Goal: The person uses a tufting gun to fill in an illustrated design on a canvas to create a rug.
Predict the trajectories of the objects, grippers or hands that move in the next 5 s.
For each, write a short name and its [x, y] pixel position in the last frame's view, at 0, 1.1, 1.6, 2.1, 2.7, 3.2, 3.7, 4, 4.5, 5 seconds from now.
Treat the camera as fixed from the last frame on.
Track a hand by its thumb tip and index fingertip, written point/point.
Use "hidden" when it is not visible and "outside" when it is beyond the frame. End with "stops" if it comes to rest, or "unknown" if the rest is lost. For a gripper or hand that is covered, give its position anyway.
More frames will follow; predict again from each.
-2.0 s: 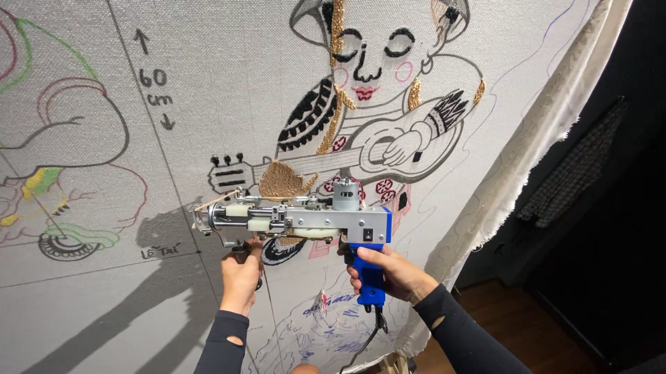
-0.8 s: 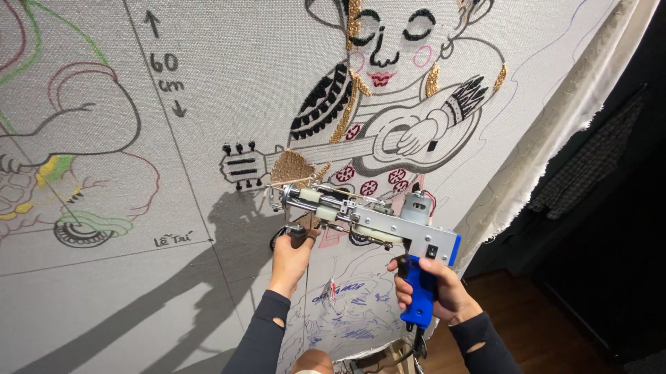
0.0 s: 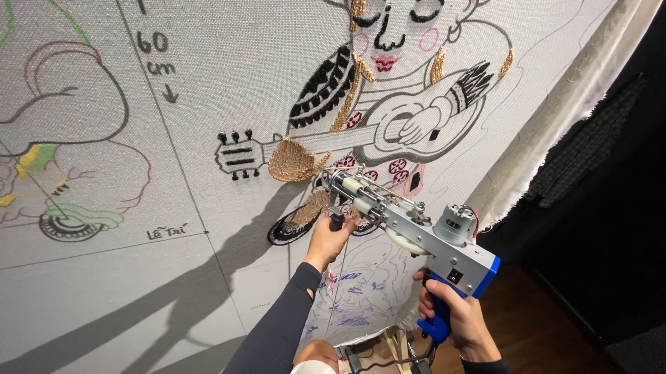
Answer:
blue and silver tufting gun: [421, 239] [407, 233] [373, 237] [367, 233] [373, 228] [394, 239] [422, 253] [412, 250] [406, 247] [382, 235]
left hand: [357, 221]/[353, 228] [349, 215]/[343, 227] [325, 206]/[323, 214] [320, 202]/[316, 211] [322, 193]/[318, 201] [340, 214]/[338, 211] [359, 223]/[359, 222] [353, 227]/[352, 223] [350, 226]/[349, 222] [333, 212]/[333, 210]
right hand: [431, 283]/[416, 278] [409, 276]/[401, 272] [366, 271]/[366, 266] [357, 266]/[359, 266] [362, 258]/[363, 258] [393, 278]/[386, 268] [427, 297]/[413, 283] [419, 294]/[410, 288] [411, 286]/[397, 278] [376, 271]/[374, 265]

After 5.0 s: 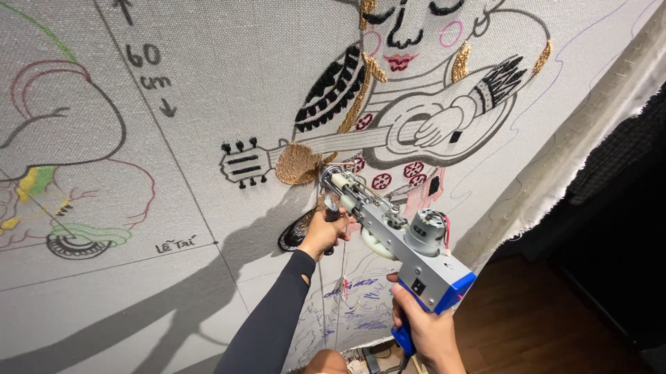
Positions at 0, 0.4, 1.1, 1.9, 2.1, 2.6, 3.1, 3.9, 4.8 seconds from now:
blue and silver tufting gun: [401, 245] [393, 242] [396, 234] [453, 258] [461, 259] [475, 268] [464, 267] [451, 265] [450, 264]
left hand: [348, 217]/[349, 214] [341, 211]/[341, 209] [344, 199]/[340, 204] [379, 223]/[379, 221] [387, 225]/[389, 227] [374, 211]/[365, 203] [329, 174]/[326, 176] [329, 185]/[325, 187] [336, 211]/[330, 213]
right hand: [394, 288]/[391, 281] [383, 280]/[384, 281] [386, 272]/[386, 273] [461, 312]/[440, 294] [472, 316]/[448, 297] [483, 324]/[465, 306] [473, 321]/[451, 305] [460, 321]/[441, 307] [462, 320]/[442, 306]

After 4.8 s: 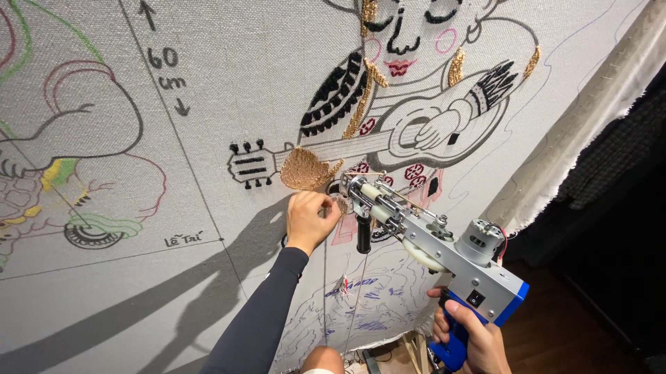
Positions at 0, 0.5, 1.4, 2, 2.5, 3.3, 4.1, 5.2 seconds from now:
blue and silver tufting gun: [440, 252] [430, 248] [425, 246] [424, 242] [403, 236] [386, 238] [387, 230] [443, 247]
left hand: [334, 205]/[328, 206] [378, 231]/[372, 228] [369, 226]/[366, 232] [371, 230]/[366, 231] [358, 217]/[355, 218] [340, 208]/[339, 211] [341, 198]/[339, 199] [381, 226]/[379, 223]
right hand: [450, 303]/[433, 293] [440, 298]/[423, 287] [435, 292]/[418, 285] [432, 287]/[416, 283] [404, 278]/[397, 272] [375, 273]/[377, 270] [377, 262]/[377, 264] [454, 295]/[433, 286]

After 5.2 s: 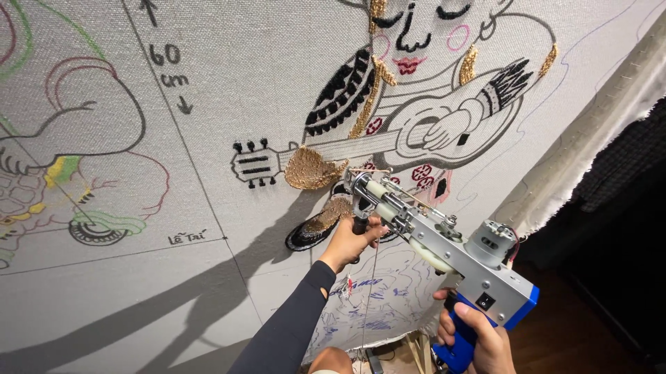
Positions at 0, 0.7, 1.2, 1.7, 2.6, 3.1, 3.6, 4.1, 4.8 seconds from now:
blue and silver tufting gun: [450, 256] [433, 251] [412, 248] [396, 242] [399, 236] [422, 246] [466, 262] stops
left hand: [386, 231]/[383, 228] [375, 230]/[371, 230] [366, 225]/[364, 223] [353, 211]/[351, 214] [354, 203]/[353, 207] [365, 213]/[363, 215] [390, 220]/[387, 222] [341, 177]/[330, 175] [341, 181]/[329, 180]
right hand: [461, 306]/[439, 295] [443, 298]/[425, 291] [413, 294]/[408, 285] [387, 277]/[385, 271] [391, 273]/[393, 272] [427, 291]/[414, 278] [485, 319]/[454, 297] [490, 323]/[459, 300] [487, 320]/[456, 302]

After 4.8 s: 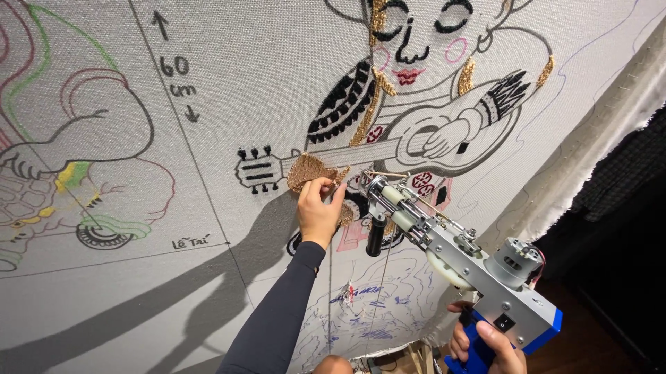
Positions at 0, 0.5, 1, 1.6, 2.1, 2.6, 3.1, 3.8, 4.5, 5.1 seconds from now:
blue and silver tufting gun: [466, 268] [467, 271] [461, 271] [445, 264] [440, 261] [436, 258] [406, 251] [399, 245] [412, 249] [461, 267]
left hand: [341, 186]/[329, 185] [340, 197]/[332, 197] [348, 215]/[344, 216] [381, 240]/[380, 235] [379, 241]/[375, 244] [379, 239]/[373, 241] [364, 223]/[361, 226] [351, 210]/[346, 208] [365, 213]/[360, 215] [394, 233]/[388, 233]
right hand: [484, 325]/[454, 308] [486, 328]/[456, 310] [481, 328]/[454, 312] [463, 316]/[438, 304] [458, 311]/[435, 303] [451, 305]/[430, 299] [407, 291]/[410, 278] [391, 282]/[391, 280] [409, 288]/[403, 279] [479, 321]/[449, 304]

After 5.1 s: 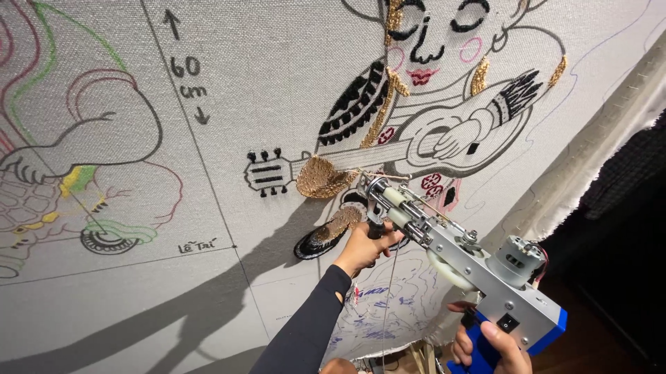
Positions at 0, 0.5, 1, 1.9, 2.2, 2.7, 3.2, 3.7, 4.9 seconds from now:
blue and silver tufting gun: [468, 269] [463, 269] [447, 263] [412, 248] [408, 247] [415, 242] [431, 253] [470, 271] [470, 273]
left hand: [400, 235]/[393, 234] [395, 244]/[391, 246] [387, 245]/[382, 249] [368, 221]/[365, 226] [364, 217]/[361, 219] [365, 211]/[361, 214] [376, 223]/[371, 223] [398, 234]/[395, 230] [346, 191]/[343, 192]
right hand: [489, 325]/[456, 306] [481, 325]/[453, 309] [468, 312]/[440, 302] [409, 289]/[404, 281] [405, 285]/[402, 285] [410, 282]/[409, 282] [435, 298]/[423, 288] [490, 328]/[462, 305] [490, 329]/[462, 311]

